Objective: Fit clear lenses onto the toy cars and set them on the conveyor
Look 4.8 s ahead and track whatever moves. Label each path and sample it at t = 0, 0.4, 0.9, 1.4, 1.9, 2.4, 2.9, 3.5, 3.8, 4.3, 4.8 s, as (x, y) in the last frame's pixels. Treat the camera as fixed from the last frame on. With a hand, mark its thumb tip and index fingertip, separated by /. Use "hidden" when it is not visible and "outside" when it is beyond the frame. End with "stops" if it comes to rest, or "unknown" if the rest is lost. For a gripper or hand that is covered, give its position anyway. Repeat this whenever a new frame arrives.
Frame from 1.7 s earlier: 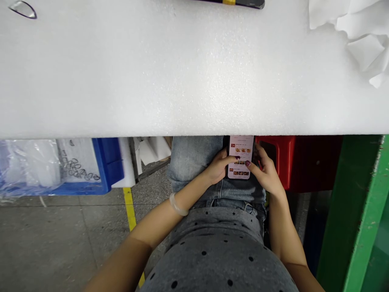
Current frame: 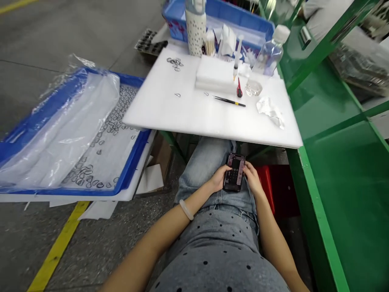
smartphone: (234, 172) (228, 178) (225, 175) (225, 164) stops
left hand: (232, 169)/(236, 169) (226, 170)/(232, 172) (222, 168)/(228, 168) (221, 160)/(226, 162) (223, 161)/(224, 161) (223, 157)/(225, 159) (223, 157)/(225, 160) (220, 154)/(225, 158) (223, 157)/(225, 159) (225, 160)/(225, 160) (219, 154)/(225, 157)
right hand: (242, 166)/(239, 161) (237, 172)/(234, 169) (232, 165)/(227, 168) (230, 168)/(228, 159) (226, 174)/(227, 156) stops

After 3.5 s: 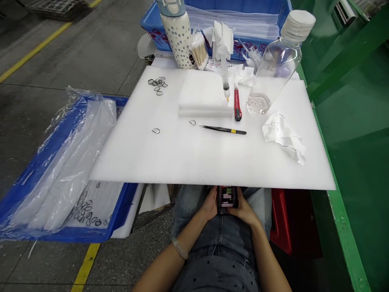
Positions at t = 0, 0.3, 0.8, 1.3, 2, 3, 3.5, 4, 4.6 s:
left hand: (220, 183)/(227, 187) (224, 188)/(227, 189) (226, 192)/(226, 190) (220, 183)/(227, 185) (221, 183)/(228, 183) (222, 184)/(225, 179) (222, 181)/(228, 182) (225, 189)/(226, 186) (223, 186)/(221, 177)
right hand: (226, 210)/(230, 184) (226, 210)/(229, 185) (226, 211)/(230, 183) (225, 210)/(231, 182) (227, 208)/(231, 184) (233, 200)/(232, 182) (231, 199)/(230, 181) (229, 197)/(228, 184) (240, 176)/(236, 171)

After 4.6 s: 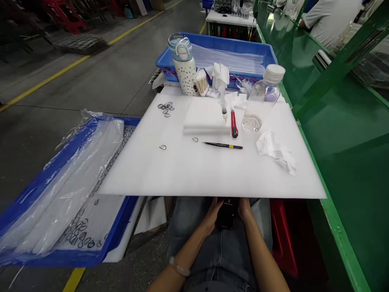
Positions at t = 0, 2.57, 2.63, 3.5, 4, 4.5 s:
left hand: (221, 200)/(220, 191) (224, 202)/(225, 194) (226, 205)/(225, 195) (232, 218)/(229, 200) (225, 215)/(229, 201) (223, 213)/(229, 199)

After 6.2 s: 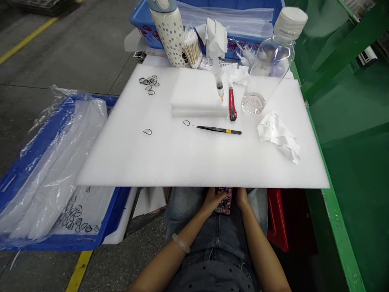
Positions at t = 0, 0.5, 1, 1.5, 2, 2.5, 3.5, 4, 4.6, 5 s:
smartphone: (224, 196) (224, 198) (225, 196) (225, 195) (221, 206) (218, 208) (219, 196) stops
left hand: (227, 192)/(225, 184) (226, 191)/(223, 182) (220, 181)/(224, 183) (219, 182)/(222, 179) (214, 191)/(229, 193) (211, 200)/(220, 197) (211, 189)/(216, 188) stops

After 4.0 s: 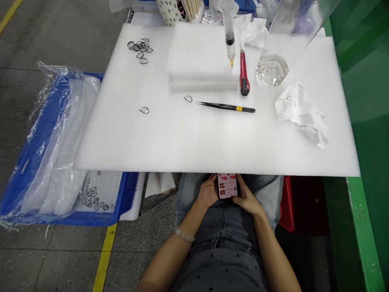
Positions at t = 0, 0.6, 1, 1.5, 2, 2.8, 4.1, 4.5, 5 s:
left hand: (219, 174)/(223, 173) (217, 171)/(223, 173) (219, 171)/(224, 173) (219, 172)/(225, 174) (219, 171)/(223, 175) (225, 177)/(227, 173) (224, 186)/(226, 174) (225, 181)/(226, 174) (225, 179)/(227, 173)
right hand: (231, 198)/(231, 170) (232, 198)/(231, 171) (232, 191)/(235, 170) (231, 186)/(235, 170) (232, 186)/(236, 172) (236, 174)/(232, 174) (238, 173)/(233, 176) stops

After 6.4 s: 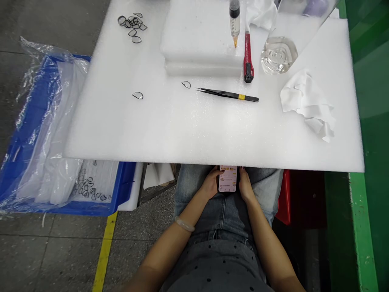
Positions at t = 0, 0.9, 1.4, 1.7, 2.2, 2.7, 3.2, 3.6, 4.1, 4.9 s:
left hand: (225, 173)/(226, 166) (225, 169)/(227, 166) (225, 169)/(226, 167) (225, 174)/(225, 168) (225, 169)/(227, 166) (225, 174)/(226, 167) (225, 166)/(228, 165) (223, 165)/(228, 168) (224, 166)/(229, 167) (228, 177)/(228, 167)

